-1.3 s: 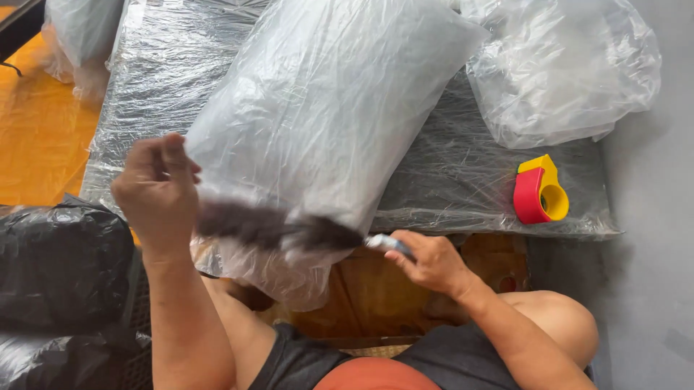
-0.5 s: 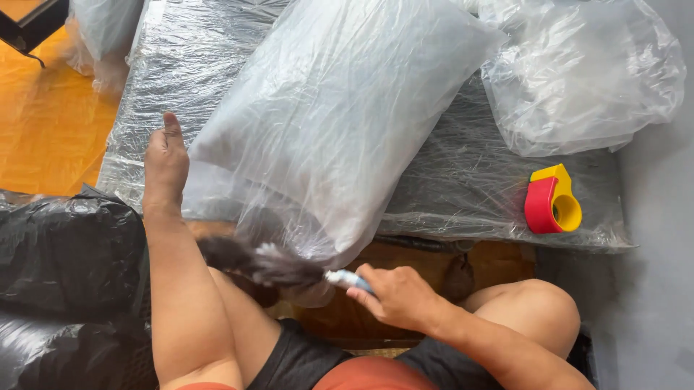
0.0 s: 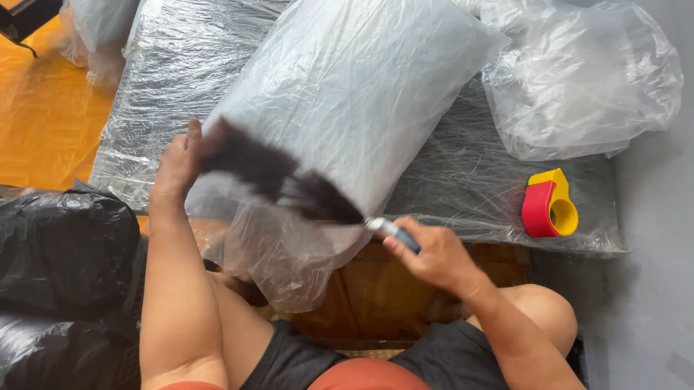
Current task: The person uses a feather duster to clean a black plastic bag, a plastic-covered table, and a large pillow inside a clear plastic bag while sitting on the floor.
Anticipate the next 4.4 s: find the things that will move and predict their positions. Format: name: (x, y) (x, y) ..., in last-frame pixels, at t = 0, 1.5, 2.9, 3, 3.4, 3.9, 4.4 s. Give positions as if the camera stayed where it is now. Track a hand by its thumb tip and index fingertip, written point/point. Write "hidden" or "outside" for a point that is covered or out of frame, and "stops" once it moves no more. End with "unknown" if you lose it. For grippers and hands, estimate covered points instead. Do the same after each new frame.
dark feather duster with blue handle: (307, 193) (359, 128) (453, 170) (449, 170) (569, 102) (149, 141) (400, 83)
white pillow in clear plastic bag: (345, 117) (353, 121) (361, 138) (361, 141) (379, 128) (364, 104) (328, 130)
left hand: (198, 122)/(196, 142) (257, 135)/(238, 129) (296, 171)/(238, 143) (310, 189)/(243, 143) (353, 199)/(286, 163) (374, 239)/(354, 221) (353, 337)/(351, 328)
right hand: (391, 241)/(397, 232) (429, 213)/(428, 199) (401, 248)/(412, 246) (387, 257)/(403, 245) (420, 227)/(449, 214) (298, 216)/(305, 205) (410, 223)/(415, 215)

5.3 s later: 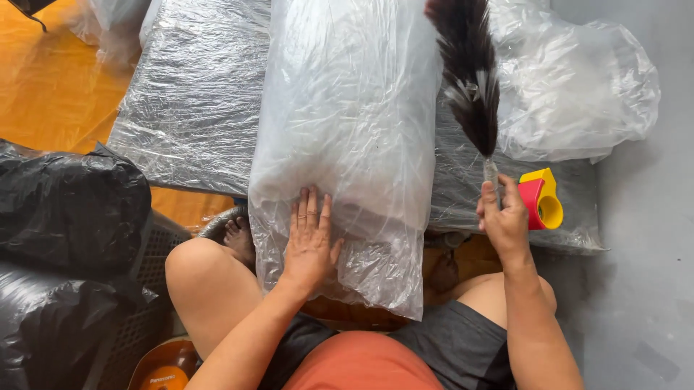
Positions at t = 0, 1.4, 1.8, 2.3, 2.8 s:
dark feather duster with blue handle: (475, 95) (406, 13) (504, 78) (416, 81) (455, 93)
left hand: (341, 245)/(327, 195) (349, 251)/(330, 209) (339, 240)/(322, 210) (363, 171)/(320, 113) (346, 166)/(305, 118)
right hand: (488, 185)/(485, 183) (449, 52)/(465, 55) (501, 123)/(490, 140) (430, 168)/(444, 154) (455, 163)/(450, 168)

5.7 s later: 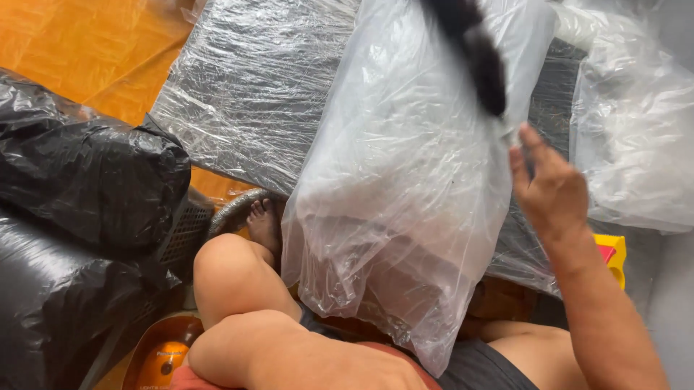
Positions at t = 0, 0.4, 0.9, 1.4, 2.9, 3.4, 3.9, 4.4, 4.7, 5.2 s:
dark feather duster with blue handle: (483, 67) (534, 141) (407, 292) (550, 151) (583, 158) (590, 154) (440, 228) (501, 158) (432, 219) (574, 140)
left hand: outside (303, 295)/(336, 284) (262, 72)/(274, 82) (341, 102)/(335, 108) (403, 99)/(360, 67) (386, 198)/(383, 192) (385, 156)/(358, 152) (353, 94)/(339, 107) (356, 93)/(345, 106) (408, 150)/(375, 119)
right hand: (517, 152)/(527, 127) (521, 248)/(527, 223) (481, 315)/(483, 294) (528, 221)/(523, 219) (544, 201)/(561, 195) (569, 210)/(562, 214) (510, 256)/(503, 257) (537, 243)/(526, 246) (502, 253)/(495, 252) (541, 213)/(553, 197)

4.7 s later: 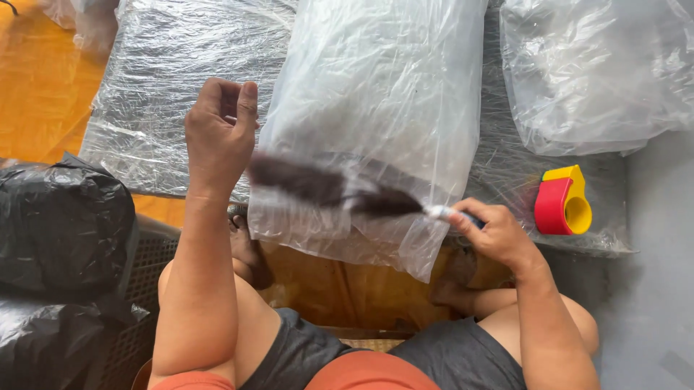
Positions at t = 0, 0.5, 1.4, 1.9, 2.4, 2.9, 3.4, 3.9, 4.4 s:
dark feather duster with blue handle: (360, 195) (489, 82) (393, 102) (350, 171) (359, 197) (500, 104) (492, 111) stops
white pillow in clear plastic bag: (377, 92) (377, 92) (377, 92) (377, 92) (377, 92) (377, 92) (378, 113) (378, 115) (366, 111)
left hand: (248, 84)/(247, 101) (330, 131)/(293, 107) (270, 90)/(234, 75) (244, 85)/(217, 75) (258, 96)/(224, 83) (352, 173)/(307, 139) (341, 189)/(332, 188) (327, 126)/(319, 138) (307, 162)/(290, 172)
right hand: (458, 213)/(452, 214) (492, 165)/(501, 146) (450, 198)/(451, 166) (441, 235)/(428, 210) (462, 225)/(456, 208) (508, 176)/(524, 163) (452, 202)/(469, 205) (528, 188)/(532, 192) (422, 253)/(434, 235)

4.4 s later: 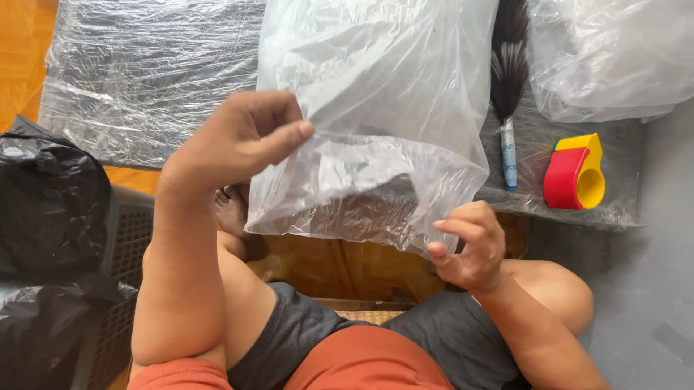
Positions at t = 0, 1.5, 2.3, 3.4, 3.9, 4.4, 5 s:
dark feather duster with blue handle: (509, 78) (509, 78) (509, 78) (360, 157) (397, 122) (517, 50) (539, 61)
white pillow in clear plastic bag: (374, 78) (406, 29) (381, 52) (339, 42) (339, 42) (339, 42) (376, 79)
left hand: (306, 137)/(286, 148) (440, 142)/(442, 71) (445, 181)/(454, 150) (433, 216)/(434, 177) (303, 56)/(310, 48) (314, 74)/(300, 51) (412, 258)/(443, 197)
right hand: (428, 237)/(442, 219) (454, 144)/(461, 127) (459, 144)/(434, 140) (457, 193)/(461, 195) (465, 184)/(465, 188) (521, 141)/(522, 144) (453, 189)/(459, 204)

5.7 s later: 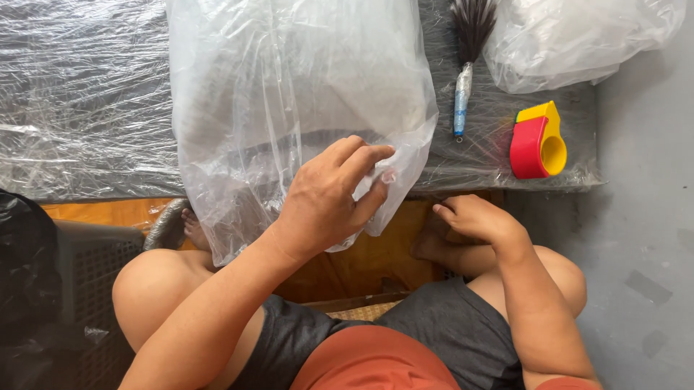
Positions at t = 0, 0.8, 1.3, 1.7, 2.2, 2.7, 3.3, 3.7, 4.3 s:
white pillow in clear plastic bag: (301, 87) (303, 91) (269, 107) (284, 95) (303, 84) stops
grey vacuum hose nozzle: hidden hidden (407, 245) (381, 238) (424, 234) (422, 219) (412, 179) (420, 174) (419, 171)
left hand: (382, 175)/(392, 152) (365, 282)/(349, 251) (370, 197)/(396, 154) (391, 202)/(388, 201) (359, 188)/(350, 180) (376, 190)/(372, 165) (391, 193)/(382, 166) (381, 202)/(373, 172) (383, 190)/(378, 158)
right hand: (439, 206)/(448, 216) (437, 213)/(446, 193) (425, 271)/(421, 256) (369, 258)/(366, 246) (398, 211)/(411, 222) (395, 212)/(400, 212) (383, 180)/(408, 158) (397, 180)/(419, 157) (395, 165)/(419, 153)

